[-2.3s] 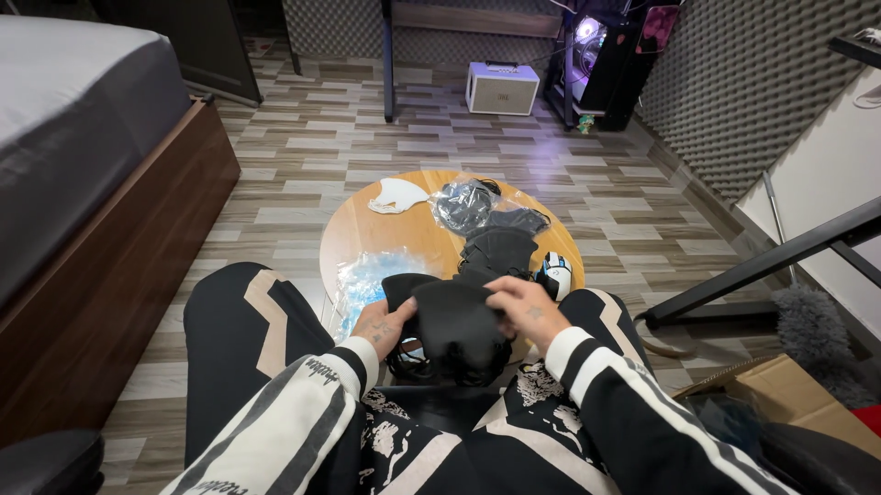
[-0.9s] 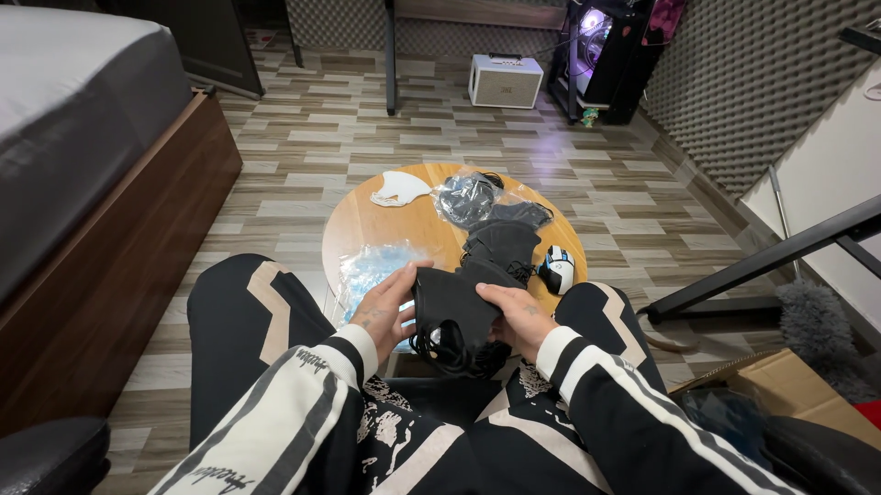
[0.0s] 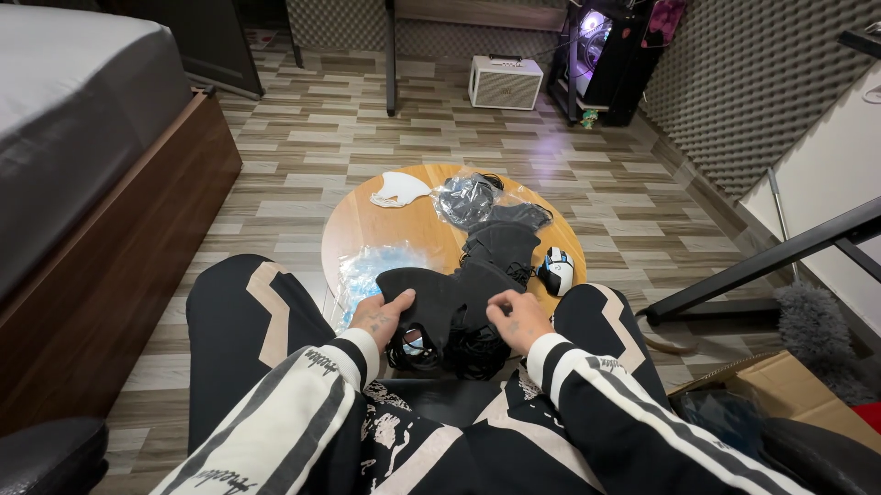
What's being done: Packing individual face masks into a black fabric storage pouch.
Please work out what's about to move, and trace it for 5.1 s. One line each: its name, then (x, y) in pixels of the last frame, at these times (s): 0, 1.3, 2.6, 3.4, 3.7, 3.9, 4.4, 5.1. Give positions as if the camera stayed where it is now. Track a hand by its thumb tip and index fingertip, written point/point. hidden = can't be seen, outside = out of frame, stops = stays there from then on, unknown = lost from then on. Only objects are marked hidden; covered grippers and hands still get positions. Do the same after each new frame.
stack of black face masks: (418, 308) (417, 308) (430, 315) (445, 309) (447, 310) (440, 311) (419, 305) (421, 307)
black face mask: (486, 294) (486, 301) (445, 300) hidden hidden hidden hidden hidden
left hand: (419, 291)/(409, 301) (416, 294)/(410, 305) (423, 255)/(429, 289) (405, 257)/(425, 257) (426, 266)/(432, 282) (440, 289)/(434, 299) (418, 289)/(407, 300) (416, 292)/(407, 302)
right hand: (491, 307)/(492, 303) (523, 304)/(526, 295) (471, 287)/(475, 284) (475, 278)/(465, 284) (475, 277)/(464, 279) (473, 273)/(467, 279) (488, 313)/(496, 309) (506, 309)/(514, 303)

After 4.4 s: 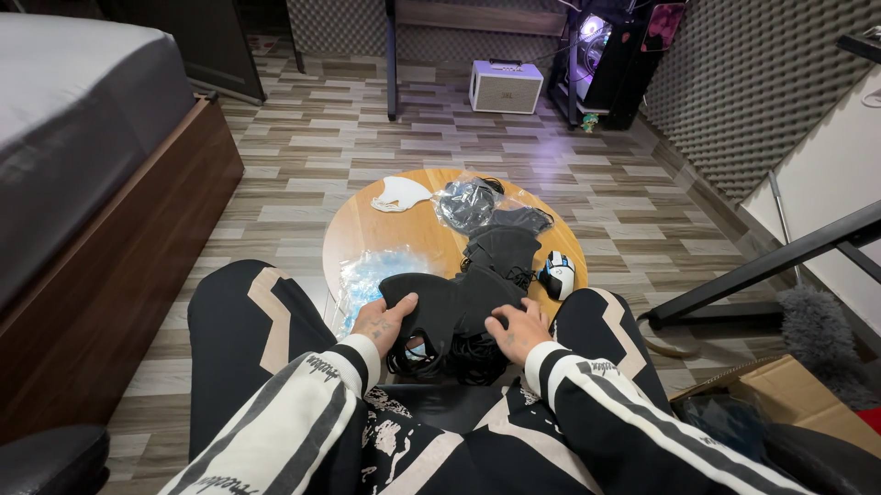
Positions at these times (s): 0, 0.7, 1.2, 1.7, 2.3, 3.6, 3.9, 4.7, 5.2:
stack of black face masks: (420, 311) (422, 312) (422, 312) (417, 309) (421, 316) (444, 311) (446, 313) (418, 310) (416, 310)
black face mask: (487, 300) (485, 302) (492, 298) (501, 295) (448, 310) hidden hidden hidden hidden
left hand: (419, 294)/(408, 306) (417, 297)/(408, 308) (414, 296)/(405, 306) (410, 294)/(399, 306) (420, 297)/(408, 306) (405, 260)/(430, 262) (417, 266)/(430, 284) (411, 297)/(400, 307) (414, 295)/(404, 306)
right hand: (489, 318)/(497, 314) (507, 314)/(515, 307) (525, 300)/(531, 294) (550, 281)/(549, 276) (477, 291)/(482, 292) (469, 281)/(457, 293) (471, 282)/(460, 289) (494, 320)/(499, 313) (499, 321)/(507, 312)

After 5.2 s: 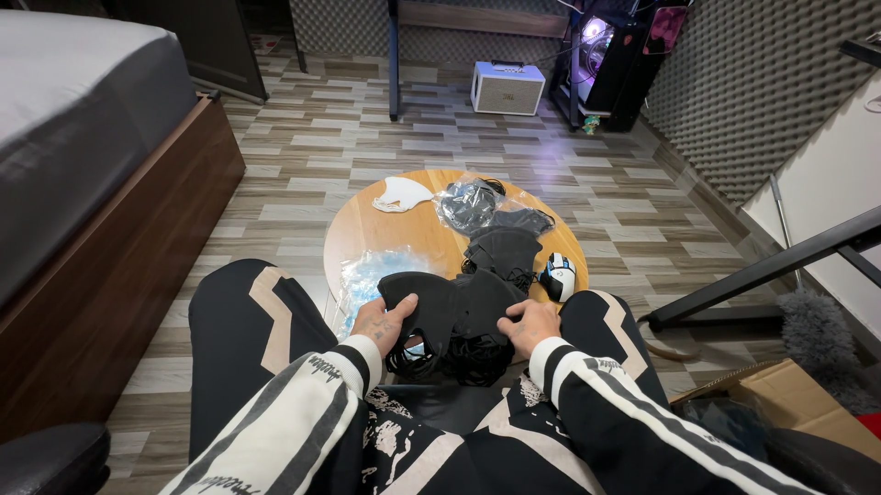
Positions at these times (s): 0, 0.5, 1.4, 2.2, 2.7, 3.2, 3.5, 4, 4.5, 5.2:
stack of black face masks: (418, 311) (416, 309) (426, 317) (443, 315) (447, 315) (425, 314) (417, 310) (417, 312) (416, 311) (413, 306)
black face mask: (487, 304) (496, 295) (445, 305) hidden hidden hidden hidden hidden hidden hidden
left hand: (416, 295)/(406, 306) (413, 293)/(402, 303) (446, 291)/(436, 300) (439, 276)/(429, 287) (411, 261)/(426, 264) (427, 295)/(416, 306) (414, 296)/(400, 306) (417, 296)/(400, 307) (418, 295)/(401, 307) (406, 293)/(393, 303)
right hand: (501, 322)/(509, 313) (540, 292)/(539, 284) (470, 283)/(475, 285) (467, 281)/(462, 285) (471, 283)/(461, 288) (481, 279)/(479, 290) (494, 319)/(497, 317) (492, 326)/(493, 321) (510, 326)/(518, 310) (537, 290)/(540, 287)

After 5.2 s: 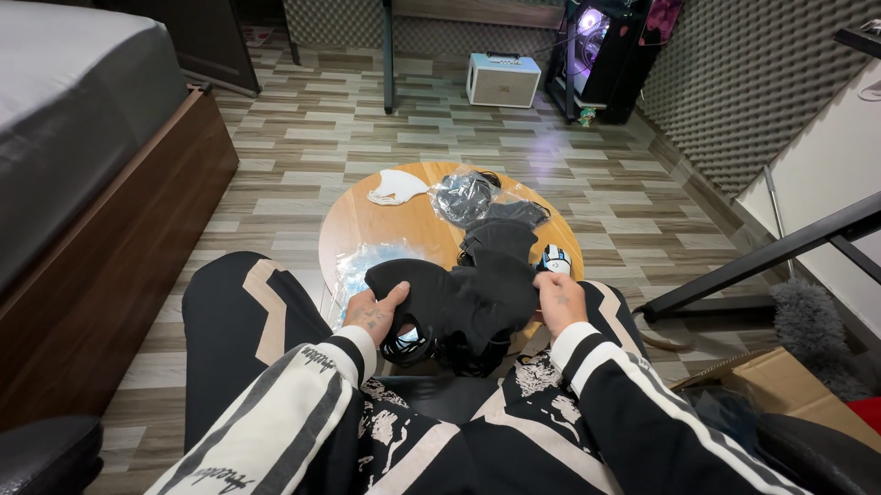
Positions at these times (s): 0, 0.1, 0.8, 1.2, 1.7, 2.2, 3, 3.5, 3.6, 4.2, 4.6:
stack of black face masks: (410, 298) (412, 298) (432, 308) (435, 314) (450, 307) (447, 310) (417, 302) (417, 302) (417, 302) (414, 297) (411, 297)
black face mask: (498, 292) (492, 293) (446, 300) hidden hidden hidden hidden hidden hidden hidden hidden
left hand: (403, 286)/(390, 296) (406, 286)/(392, 297) (417, 264)/(415, 290) (434, 284)/(415, 292) (420, 254)/(422, 257) (412, 254)/(428, 261) (416, 291)/(406, 297) stops
right hand: (533, 281)/(536, 278) (523, 281)/(523, 275) (472, 291)/(475, 283) (469, 288)/(475, 292) (472, 277)/(466, 289) (473, 278)/(463, 289) (488, 321)/(493, 316) (488, 332)/(498, 321) (491, 332)/(501, 320) (527, 293)/(525, 286) (511, 283)/(503, 278)

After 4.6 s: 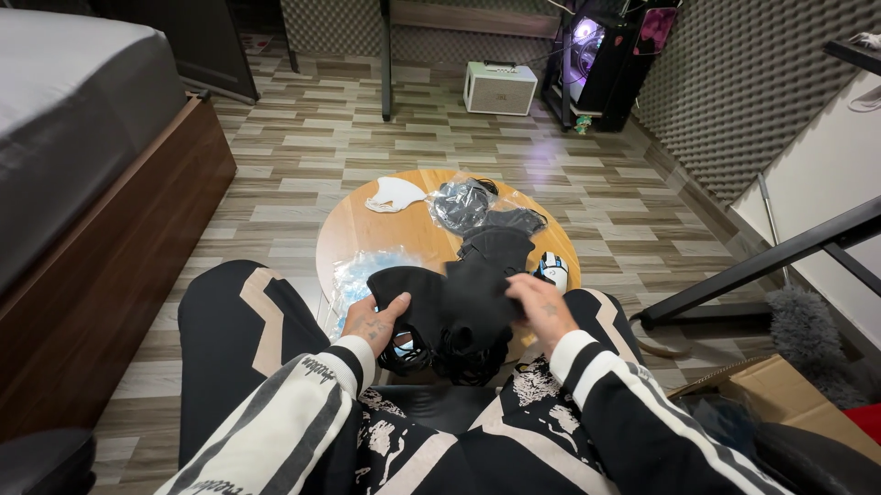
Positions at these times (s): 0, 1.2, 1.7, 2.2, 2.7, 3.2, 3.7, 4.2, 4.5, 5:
stack of black face masks: (407, 304) (433, 314) (442, 310) (441, 311) (426, 318) (426, 318) (427, 321) (425, 319) (413, 315) (417, 320)
black face mask: (476, 298) (440, 309) hidden hidden hidden hidden hidden hidden hidden hidden
black face mask: hidden hidden hidden hidden hidden (485, 302) (485, 309) (486, 308) (493, 308) (439, 303)
left hand: (409, 293)/(400, 302) (435, 287)/(427, 306) (404, 258)/(417, 266) (408, 258)/(420, 273) (427, 295)/(415, 303) (427, 298)/(414, 304) (428, 300)/(413, 305) (424, 299)/(409, 304) (412, 293)/(397, 301) (437, 295)/(421, 301)
right hand: (508, 289)/(500, 285) (461, 293)/(468, 283) (464, 281)/(456, 292) (463, 284)/(454, 293) (482, 290)/(485, 300) (481, 323)/(485, 317) (501, 325)/(510, 311) (512, 302)/(512, 294) (530, 288)/(530, 287) (471, 288)/(476, 284)

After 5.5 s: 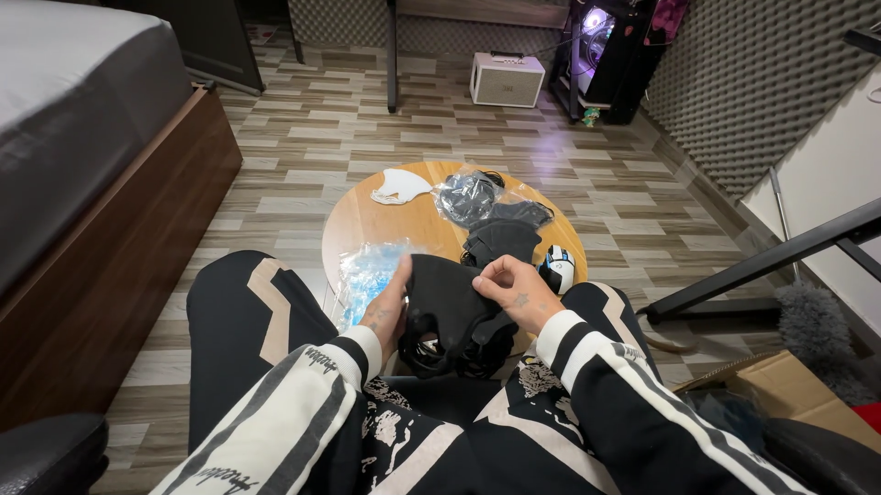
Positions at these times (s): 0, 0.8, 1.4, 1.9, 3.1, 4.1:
stack of black face masks: (432, 311) (448, 307) (451, 314) (471, 312) (485, 312) (488, 304)
clear plastic bag with blue print: (370, 272) (370, 272) (370, 272) (370, 272) (392, 289) (406, 257)
left hand: (423, 246)/(427, 283) (410, 255)/(424, 252) (441, 289)/(425, 279) (433, 286)/(419, 284) (382, 313)/(375, 301) (408, 242)/(391, 240)
right hand: (475, 283)/(480, 282) (472, 278)/(463, 288) (470, 271)/(468, 274) (474, 286)/(484, 287) (490, 286)/(523, 294) (496, 275)/(502, 272)

